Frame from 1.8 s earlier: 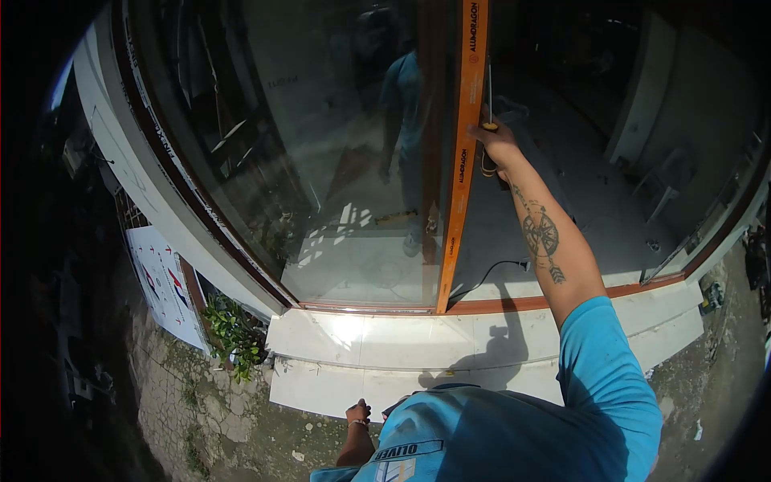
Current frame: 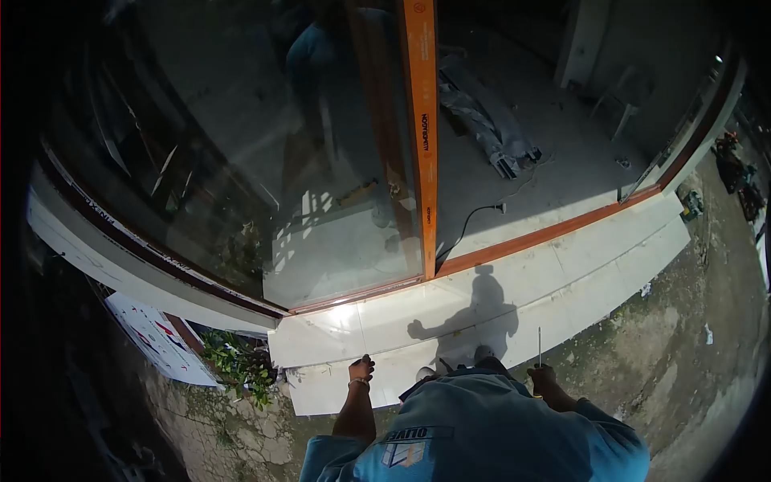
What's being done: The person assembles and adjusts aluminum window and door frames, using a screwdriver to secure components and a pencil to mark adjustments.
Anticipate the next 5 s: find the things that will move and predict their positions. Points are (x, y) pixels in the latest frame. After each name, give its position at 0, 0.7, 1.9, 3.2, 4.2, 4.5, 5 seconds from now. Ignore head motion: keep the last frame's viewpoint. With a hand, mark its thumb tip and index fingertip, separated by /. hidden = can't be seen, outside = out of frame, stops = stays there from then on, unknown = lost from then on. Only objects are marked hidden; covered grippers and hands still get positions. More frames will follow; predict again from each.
screwdriver with black and yellow handle: (540, 360) (575, 361) hidden hidden (502, 408) (502, 409) hidden
sliding glass door panel with wood-tone frame: (277, 139) (279, 152) (390, 148) (480, 135) (513, 124) (520, 111) (534, 36)
left hand: (368, 356)/(371, 360) (434, 176)/(414, 168) (421, 378)/(416, 382) (351, 219)/(353, 208) (391, 204)/(389, 195) (391, 206)/(389, 195) (380, 200)/(378, 185)
right hand: (528, 373)/(532, 370) (565, 377)/(565, 373) (552, 352)/(553, 347) (482, 416)/(489, 414) (484, 412)/(490, 409) (485, 413)/(491, 409) (487, 350)/(491, 347)

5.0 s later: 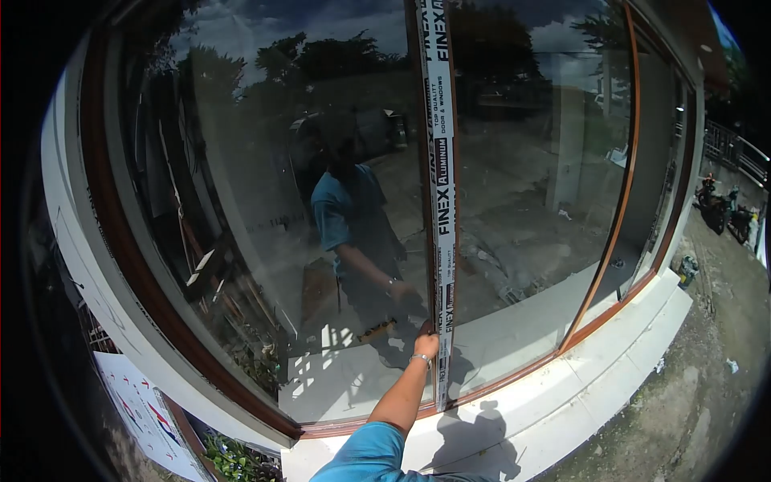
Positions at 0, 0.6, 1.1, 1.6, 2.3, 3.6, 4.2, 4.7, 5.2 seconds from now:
screwdriver with black and yellow handle: hidden hidden hidden hidden hidden (747, 281) (734, 260) (726, 248) (698, 217)
sliding glass door panel with wood-tone frame: (540, 181) (545, 143) (501, 145) (501, 145) (501, 145) (501, 145) hidden hidden hidden
left hand: (436, 330)/(432, 319) (443, 316)/(433, 317) (478, 378)/(471, 379) (588, 361)/(583, 362) (656, 357)/(653, 361) (727, 316)/(725, 321) (712, 250)/(711, 252) (706, 247)/(704, 250) (676, 214)/(676, 216)
right hand: (530, 443)/(533, 441) (560, 383)/(562, 383) (612, 418)/(611, 421) (662, 405)/(661, 409) (696, 432)/(694, 429) (747, 281)/(747, 279) (745, 276)/(744, 279) (727, 246)/(726, 249) (697, 215)/(697, 217)

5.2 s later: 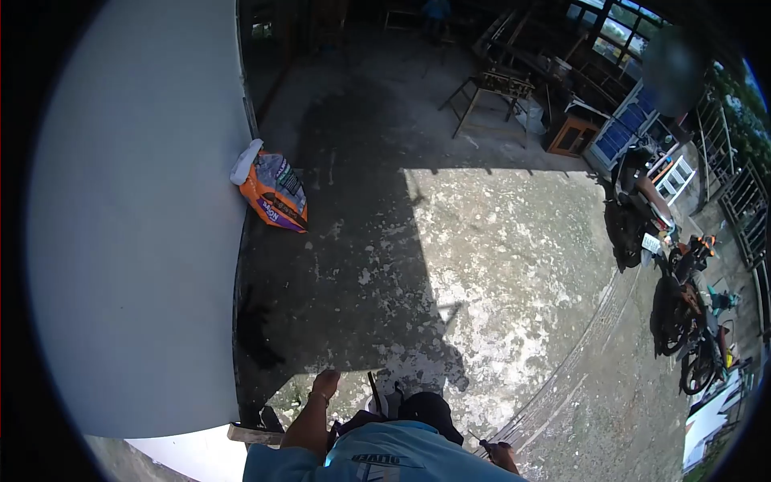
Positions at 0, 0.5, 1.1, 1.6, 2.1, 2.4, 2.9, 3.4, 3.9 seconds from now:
screwdriver with black and yellow handle: (487, 446) (488, 254) (455, 141) (437, 92) (423, 71) (418, 51) (412, 28) (415, 24) (417, 21)
left hand: (338, 377)/(336, 378) (350, 261)/(346, 272) (351, 123)/(350, 126) (371, 91)/(369, 95) (363, 64)/(362, 67) (367, 40)/(366, 41) (373, 46)/(371, 47) (372, 24)/(371, 25) (384, 30)/(382, 32)
right hand: (491, 440)/(496, 439) (486, 242)/(489, 246) (444, 133)/(445, 135) (437, 91)/(437, 92) (422, 70)/(422, 72) (416, 60)/(415, 61) (412, 29)/(413, 30) (405, 34)/(405, 34) (416, 21)/(417, 22)

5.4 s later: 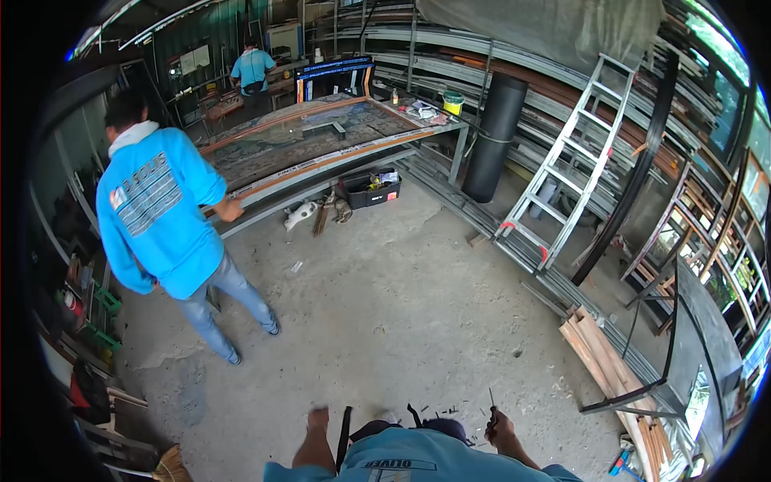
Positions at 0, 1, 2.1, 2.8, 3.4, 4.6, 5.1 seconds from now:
screwdriver with black and yellow handle: (493, 410) (459, 149) (447, 138) (443, 137) stops
left hand: (330, 409)/(326, 414) (392, 224)/(392, 228) (438, 131)/(436, 136) stops
right hand: (497, 412)/(495, 419) (463, 148)/(459, 150) (455, 135)/(451, 140) (449, 136)/(444, 137) stops

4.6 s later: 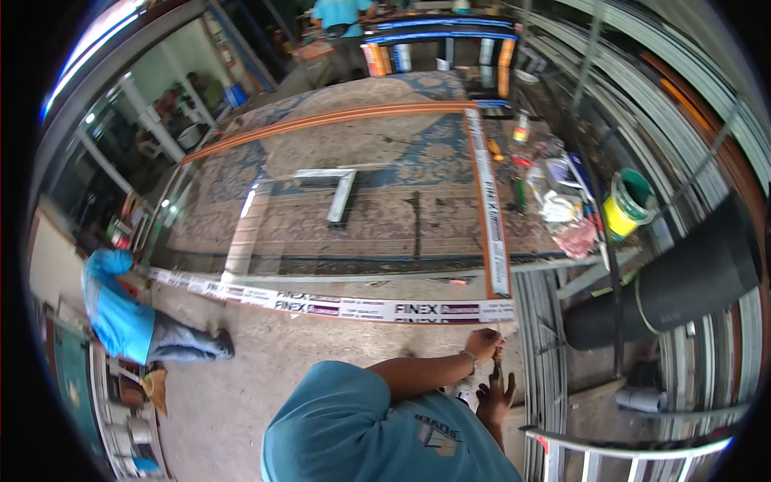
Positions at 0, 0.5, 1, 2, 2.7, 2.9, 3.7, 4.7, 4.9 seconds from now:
right hand: (494, 383)/(501, 374) (507, 383)/(495, 373) (483, 385)/(487, 383) (482, 386)/(485, 379) (490, 384)/(494, 371) (488, 386)/(502, 370) (489, 381)/(497, 374) (489, 384)/(488, 381) (483, 386)/(496, 377)

